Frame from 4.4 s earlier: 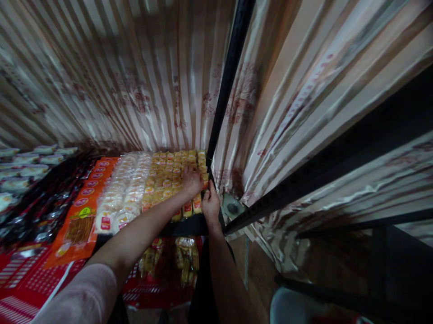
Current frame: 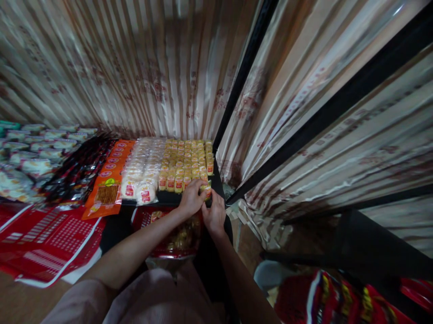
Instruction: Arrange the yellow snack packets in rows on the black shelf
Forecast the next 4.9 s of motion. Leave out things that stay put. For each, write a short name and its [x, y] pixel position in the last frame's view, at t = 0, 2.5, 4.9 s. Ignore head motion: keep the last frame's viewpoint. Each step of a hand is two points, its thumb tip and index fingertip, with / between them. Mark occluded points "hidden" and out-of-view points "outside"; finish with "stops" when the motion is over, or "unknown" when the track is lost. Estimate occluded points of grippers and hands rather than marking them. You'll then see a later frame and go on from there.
yellow snack packet: [205, 189] [212, 170] [212, 170]
right hand: [204, 200]/[209, 189] [216, 187]/[219, 175] unknown

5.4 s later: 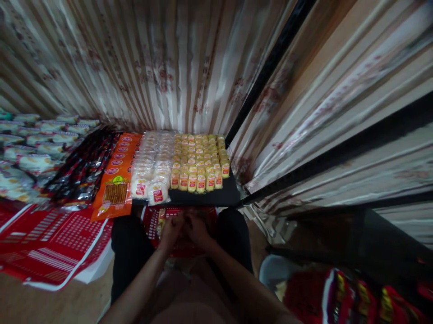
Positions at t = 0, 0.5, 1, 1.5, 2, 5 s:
yellow snack packet: hidden [208, 201] [230, 179] [233, 172] [230, 173] [228, 170]
right hand: [184, 222]/[182, 218] [209, 208]/[210, 196] [228, 195]/[235, 182] [230, 190]/[235, 177] [227, 187]/[232, 175] unknown

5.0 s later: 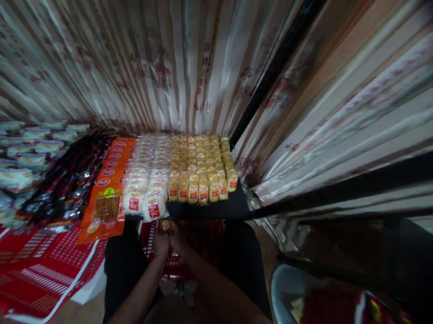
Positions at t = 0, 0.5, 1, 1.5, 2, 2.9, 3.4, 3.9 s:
yellow snack packet: [166, 226] [191, 234] [231, 207] [241, 190] [240, 192] [236, 190] [234, 186] [232, 184]

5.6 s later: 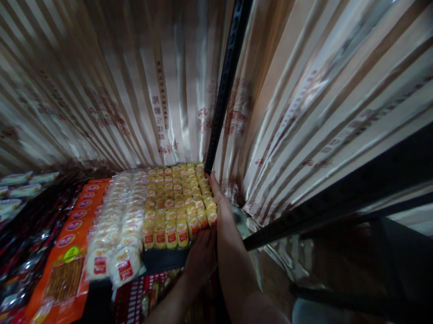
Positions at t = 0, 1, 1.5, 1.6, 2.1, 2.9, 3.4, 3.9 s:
left hand: [213, 249]/[218, 230] [219, 249]/[223, 236] [218, 249]/[222, 236] [211, 247]/[218, 240] [203, 176]/[204, 168] [210, 181]/[211, 182] [216, 216]/[214, 210] [220, 217]/[221, 207]

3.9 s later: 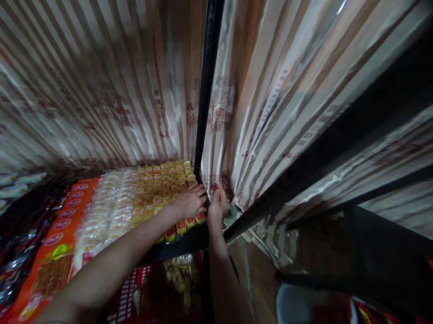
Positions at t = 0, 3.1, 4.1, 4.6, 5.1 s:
yellow snack packet: hidden [161, 291] [183, 226] [194, 181] [196, 160]
left hand: [205, 209]/[206, 200] [151, 296]/[148, 283] [178, 224]/[175, 210] [191, 180]/[192, 170] [193, 160]/[196, 154]

